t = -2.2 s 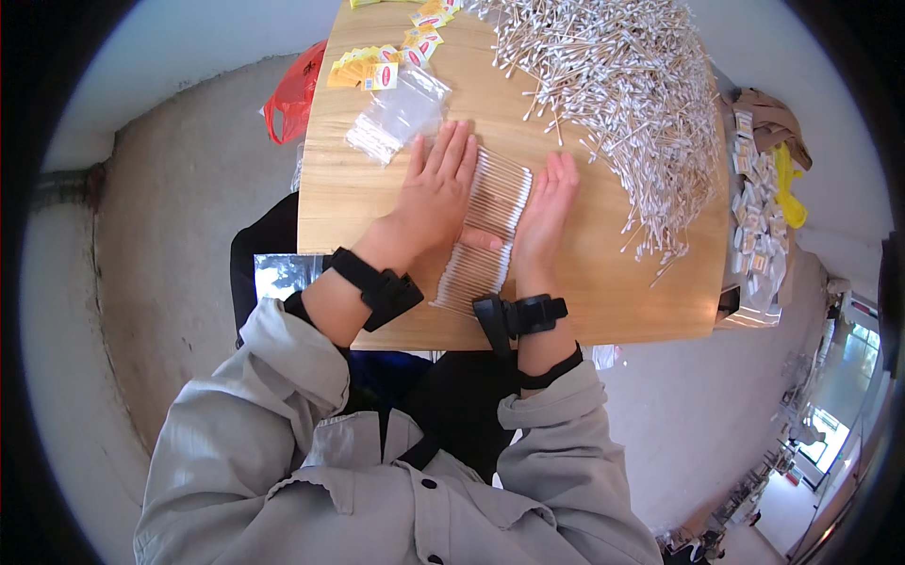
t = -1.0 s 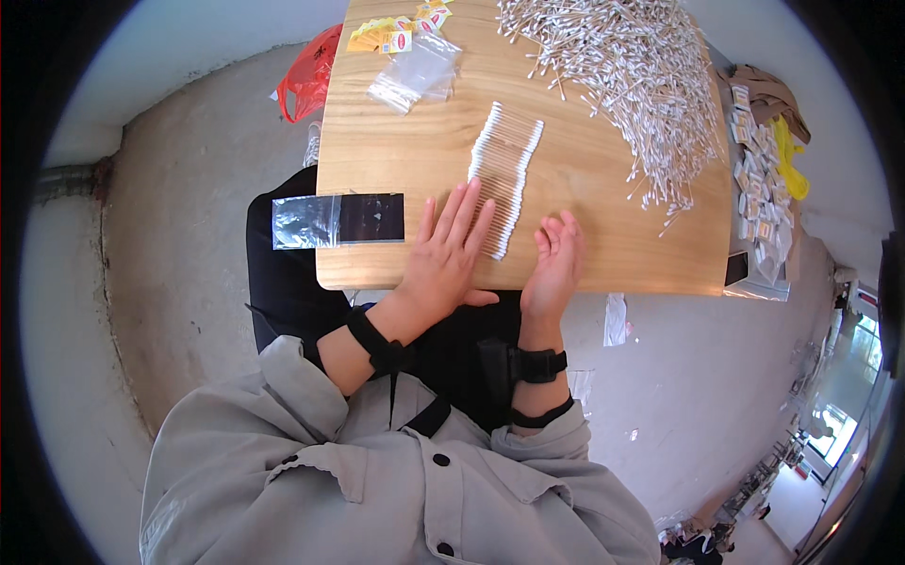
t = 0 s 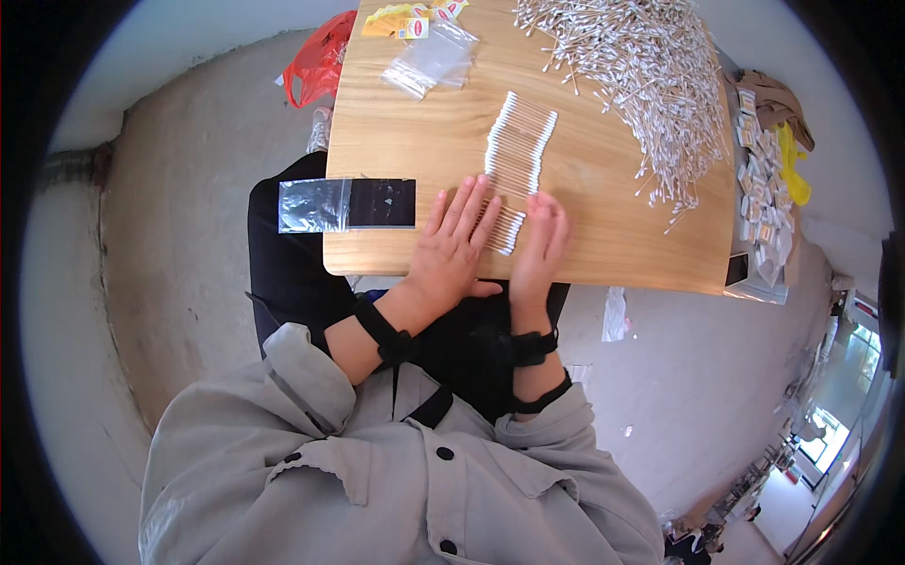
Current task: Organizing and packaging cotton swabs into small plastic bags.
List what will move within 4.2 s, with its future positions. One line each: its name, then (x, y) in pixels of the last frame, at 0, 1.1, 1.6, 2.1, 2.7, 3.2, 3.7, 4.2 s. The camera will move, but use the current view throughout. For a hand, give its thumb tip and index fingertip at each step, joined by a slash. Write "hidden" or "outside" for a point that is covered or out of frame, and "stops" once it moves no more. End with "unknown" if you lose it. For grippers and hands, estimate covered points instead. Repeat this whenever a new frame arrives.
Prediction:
first bunch of cotton swabs: (499, 230) (396, 200) (398, 201) (385, 201) (359, 203) (339, 206) (333, 206) (327, 205)
small clear plastic bag: (314, 206) (314, 206) (314, 206) (308, 204) (305, 206) (326, 207) stops
left hand: (494, 288)/(496, 198) (426, 252)/(388, 176) (414, 253)/(384, 185) (353, 204)/(344, 195) (312, 181)/(292, 168) (320, 180)/(327, 193) (321, 185)/(326, 204) (319, 191)/(322, 202)
right hand: (534, 207)/(540, 192) (436, 167)/(425, 149) (421, 167)/(422, 136) (416, 164)/(414, 135) (387, 163)/(386, 136) (389, 167)/(398, 141) (369, 171)/(383, 149) (430, 45)/(460, 27)

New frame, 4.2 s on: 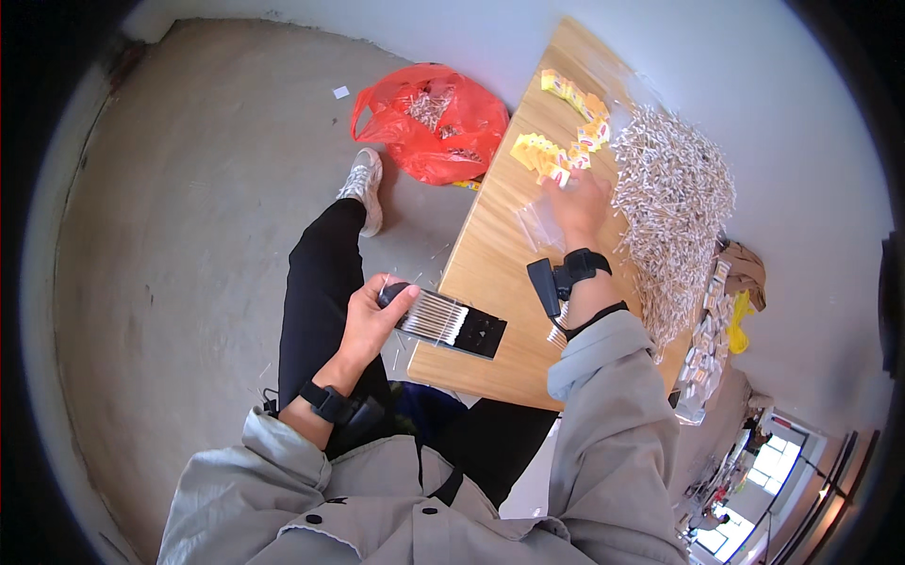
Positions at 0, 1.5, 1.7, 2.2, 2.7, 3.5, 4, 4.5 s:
second bunch of cotton swabs: (569, 332) (569, 332) (569, 332) (569, 332) (557, 329) (551, 351) (531, 343) (490, 331)
yellow paper label: (561, 174) (437, 317) stops
left hand: (415, 287)/(408, 294) (411, 272)/(408, 282) (402, 266)/(401, 275) (538, 375)/(571, 327) (543, 371)/(563, 318) (529, 390)/(553, 333) (512, 379)/(530, 322) (490, 382)/(488, 310)
right hand: (543, 181)/(571, 176) (449, 311)/(464, 293) (461, 311)/(477, 298) (591, 367)/(588, 355) (587, 367)/(581, 353) (595, 360)/(589, 331) (567, 343)/(562, 314) (538, 319)/(557, 300)

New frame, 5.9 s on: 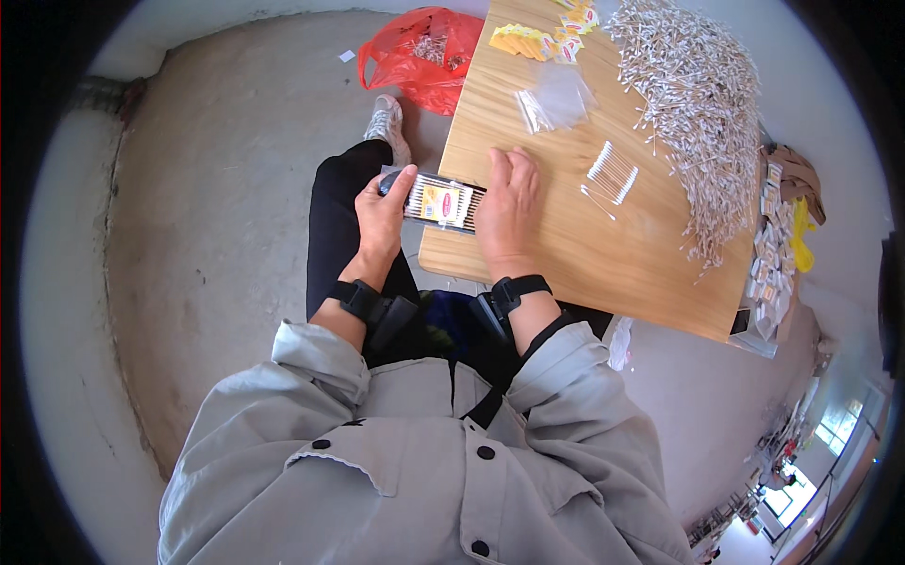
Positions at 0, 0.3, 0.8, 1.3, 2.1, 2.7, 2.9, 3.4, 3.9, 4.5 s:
second bunch of cotton swabs: (455, 205) (445, 203) (437, 200) stops
third bunch of cotton swabs: (609, 178) (609, 178) (609, 178) (609, 178) (586, 197) (584, 220) (583, 224) stops
left hand: (411, 169)/(412, 177) (412, 167)/(412, 178) (412, 170)/(410, 178) (414, 175)/(384, 139) (582, 249)/(600, 183) (568, 276)/(592, 207) (570, 281)/(593, 215) (579, 280)/(595, 213) (579, 281)/(595, 216) (574, 283)/(596, 208)
right hand: (492, 177)/(495, 151) (484, 176)/(486, 146) (481, 181)/(480, 161) (628, 246)/(622, 233) (636, 264)/(628, 247) (620, 191)/(628, 177) (618, 186)/(623, 176) (610, 207)/(612, 198) (618, 203)/(622, 201) (626, 225)/(619, 204)

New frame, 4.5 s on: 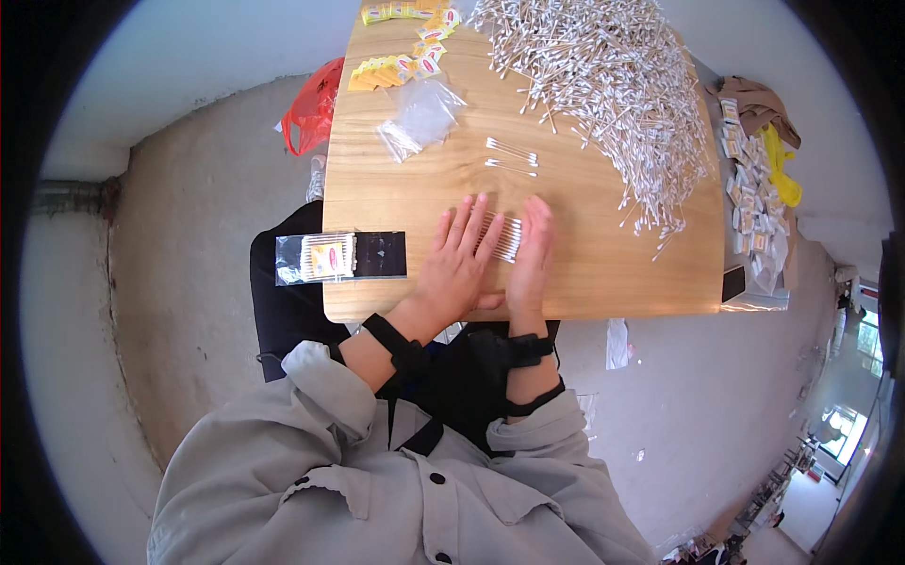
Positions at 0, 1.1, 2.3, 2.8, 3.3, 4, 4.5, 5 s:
third bunch of cotton swabs: (498, 237) (398, 251) (390, 254) (354, 257) (347, 255) (331, 257) stops
small bunch of cotton swabs: (512, 157) (512, 157) (512, 157) (512, 157) (512, 157) (512, 157) (511, 160) (502, 248)
small clear plastic bag: (308, 258) (308, 258) (340, 254) (336, 256) (334, 254) (316, 254) (306, 259) (306, 259)
left hand: (503, 297)/(499, 214) (435, 305)/(392, 231) (321, 230)/(332, 237) (318, 231)/(329, 240) (317, 229)/(328, 241) (276, 235)/(268, 233) (519, 184)/(508, 130) (503, 286)/(504, 226)
right hand: (541, 221)/(533, 201) (450, 218)/(461, 183) (418, 214)/(413, 187) (382, 216)/(379, 184) (385, 227)/(381, 210) (525, 218)/(520, 205) (540, 248)/(535, 235) (609, 194)/(622, 189)

